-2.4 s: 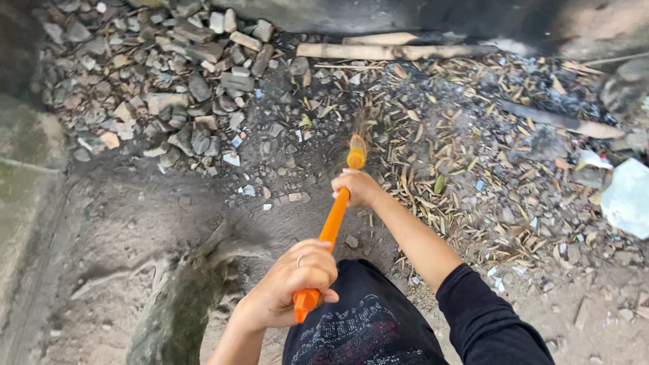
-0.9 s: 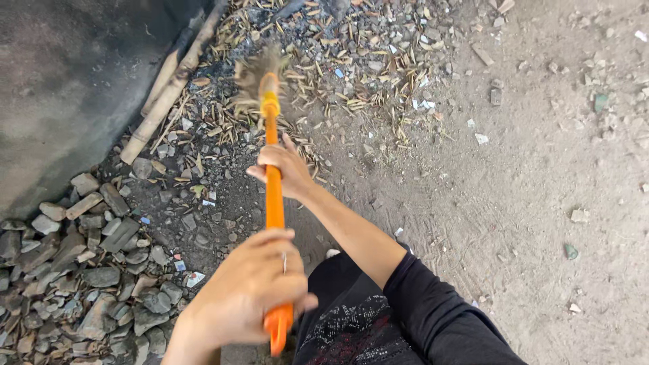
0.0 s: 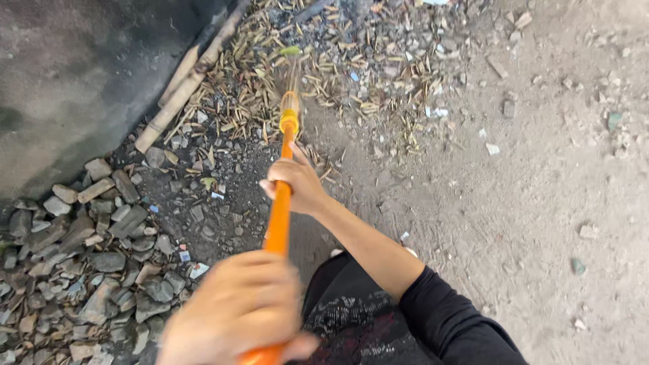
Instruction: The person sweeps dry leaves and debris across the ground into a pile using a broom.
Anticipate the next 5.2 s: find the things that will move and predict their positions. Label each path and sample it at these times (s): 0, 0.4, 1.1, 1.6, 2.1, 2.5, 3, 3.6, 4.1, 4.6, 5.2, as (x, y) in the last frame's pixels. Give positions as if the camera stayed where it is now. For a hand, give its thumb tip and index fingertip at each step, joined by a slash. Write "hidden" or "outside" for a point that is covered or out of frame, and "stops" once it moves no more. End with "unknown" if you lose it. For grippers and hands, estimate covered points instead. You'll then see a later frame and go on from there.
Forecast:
orange broom: (282, 198) (285, 211) (238, 237) (236, 221) (281, 190) (414, 202) (374, 122) (479, 135) (442, 111) (428, 125) (427, 205)
pile of dry leaves: (269, 86) (250, 95) (250, 95) (250, 95) (264, 83) (311, 67) (351, 17) (281, 70) stops
left hand: (297, 354)/(266, 329) (276, 286)/(249, 276) (172, 325)/(157, 303) (160, 363)/(143, 339) (294, 302)/(262, 285) (397, 233)/(383, 224) (450, 219)/(429, 198) (511, 157)/(492, 147) (534, 174)/(504, 151) (496, 152)/(473, 140) (417, 236)/(397, 225)
right hand: (265, 186)/(280, 190) (274, 197)/(287, 202) (230, 231)/(253, 232) (237, 204)/(258, 208) (271, 179)/(286, 176) (402, 199)/(409, 198) (334, 125)/(345, 126) (439, 145)/(444, 143) (399, 120)/(410, 118) (399, 134)/(407, 134) (403, 209)/(408, 207)

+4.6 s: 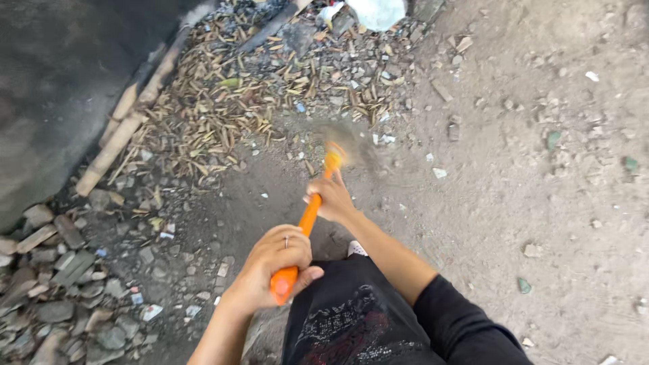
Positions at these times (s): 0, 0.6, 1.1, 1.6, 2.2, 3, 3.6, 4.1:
orange broom: (311, 211) (312, 293) (225, 309) (323, 244) (382, 216) (313, 233) (234, 236) (245, 237)
pile of dry leaves: (218, 112) (218, 112) (218, 112) (218, 112) (218, 112) (239, 124) (184, 137) (214, 111)
left hand: (330, 277)/(306, 269) outside/(235, 358) outside (315, 315)/(298, 306) (411, 279)/(386, 262) outside/(310, 344) (219, 331)/(193, 323) (203, 339)/(180, 326)
right hand: (308, 200)/(316, 200) (314, 276)/(320, 274) (229, 276)/(243, 277) (323, 228)/(331, 224) (365, 221)/(369, 216) (298, 226)/(307, 224) (232, 216)/(249, 219) (241, 231)/(256, 226)

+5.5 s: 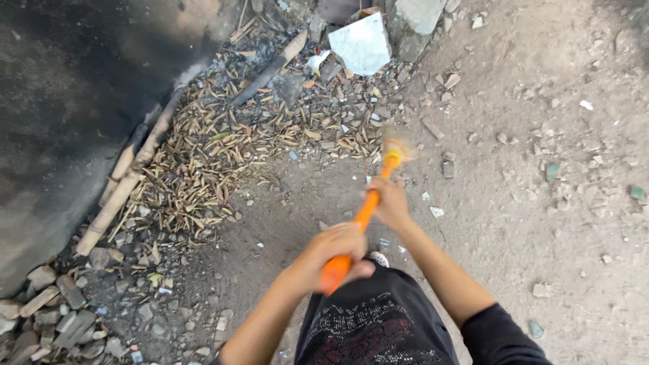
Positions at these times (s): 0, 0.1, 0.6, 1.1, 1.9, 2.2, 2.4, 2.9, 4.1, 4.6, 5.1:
orange broom: (369, 206) (369, 208) (268, 220) (371, 163) (377, 158) (350, 144) (389, 107) (386, 42) (360, 65) (387, 73) (333, 95)
pile of dry leaves: (208, 157) (208, 157) (198, 160) (232, 127) (232, 127) (241, 106) (218, 139) (218, 139) (218, 139) (218, 139) (213, 147)
left hand: (368, 272)/(348, 262) (372, 263)/(354, 254) (306, 336)/(269, 327) (425, 190)/(401, 196) (425, 170)/(402, 176) (446, 173)/(411, 174) (455, 136)/(418, 134) (479, 24)/(450, 25) (432, 37)/(411, 45) (426, 43)/(405, 66) (447, 115)/(413, 115)
right hand: (361, 196)/(369, 193) (363, 200)/(369, 198) (254, 215)/(267, 205) (354, 171)/(360, 167) (360, 168)/(367, 164) (323, 165)/(332, 157) (364, 128)/(372, 120) (355, 76)/(363, 70) (339, 95)/(345, 91) (370, 110)/(379, 102) (303, 125)/(315, 118)

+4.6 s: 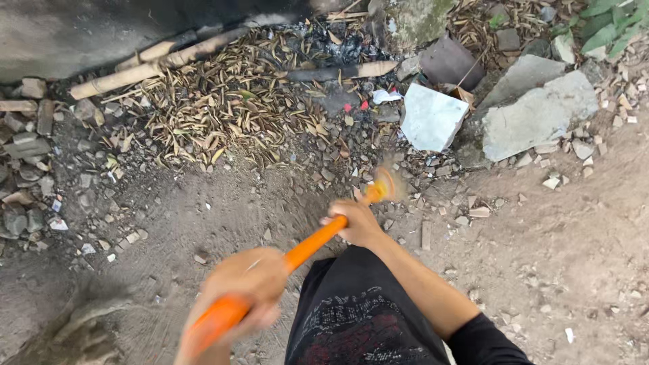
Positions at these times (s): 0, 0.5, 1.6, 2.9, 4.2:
orange broom: (327, 232) (249, 217) (260, 217) (159, 255) (329, 150)
left hand: (284, 313)/(266, 300) outside (240, 291)/(214, 293) (75, 288)/(61, 280) (309, 198)/(295, 191)
right hand: (322, 223)/(337, 222) (242, 195)/(258, 196) (266, 200)/(278, 203) (188, 259)/(197, 249) (330, 141)/(343, 140)

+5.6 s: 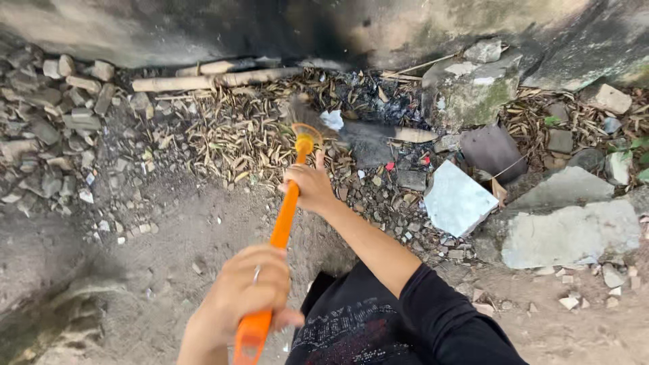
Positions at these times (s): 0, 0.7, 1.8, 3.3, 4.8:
orange broom: (289, 205) (320, 217) (336, 238) (259, 235) (364, 176)
pile of dry leaves: (248, 137) (263, 149) (263, 149) (235, 159) (308, 70)
crumpled white paper scrap: (332, 120) (299, 87) stops
left hand: (300, 325)/(272, 304) (313, 332)/(280, 308) (319, 301)/(299, 287) outside (360, 208)/(337, 198)
right hand: (282, 188)/(290, 185) (311, 198)/(318, 203) (335, 219)/(345, 223) (254, 211)/(272, 214) (358, 183)/(370, 184)

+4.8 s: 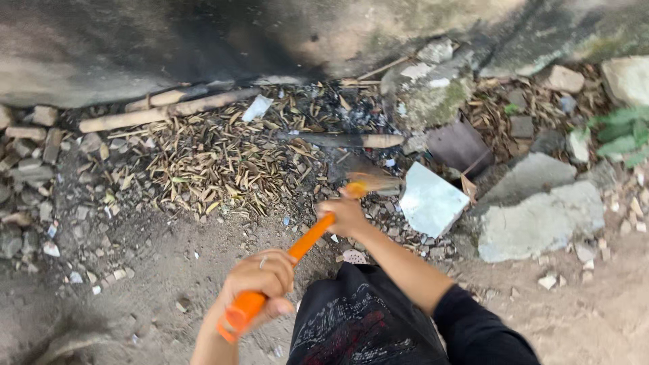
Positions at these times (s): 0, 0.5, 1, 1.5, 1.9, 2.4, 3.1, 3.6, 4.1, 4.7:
orange broom: (317, 229) (225, 250) (226, 269) (265, 278) (258, 286) (226, 293) (222, 298) (210, 272) (297, 138) (288, 55)
pile of dry leaves: (223, 164) (170, 182) (221, 164) stops
left hand: (297, 310)/(274, 297) outside outside (231, 358)/(210, 347) (204, 355)/(192, 357) outside outside outside (273, 170)/(258, 166) (256, 50)/(242, 49)
right hand: (321, 220)/(332, 219) (232, 233)/(235, 232) (239, 241)/(249, 242) (277, 254)/(288, 253) (263, 270)/(278, 269) (244, 261)/(259, 265) (242, 262)/(256, 264) (225, 243)/(242, 245) (307, 132)/(317, 133) (297, 77)/(298, 80)

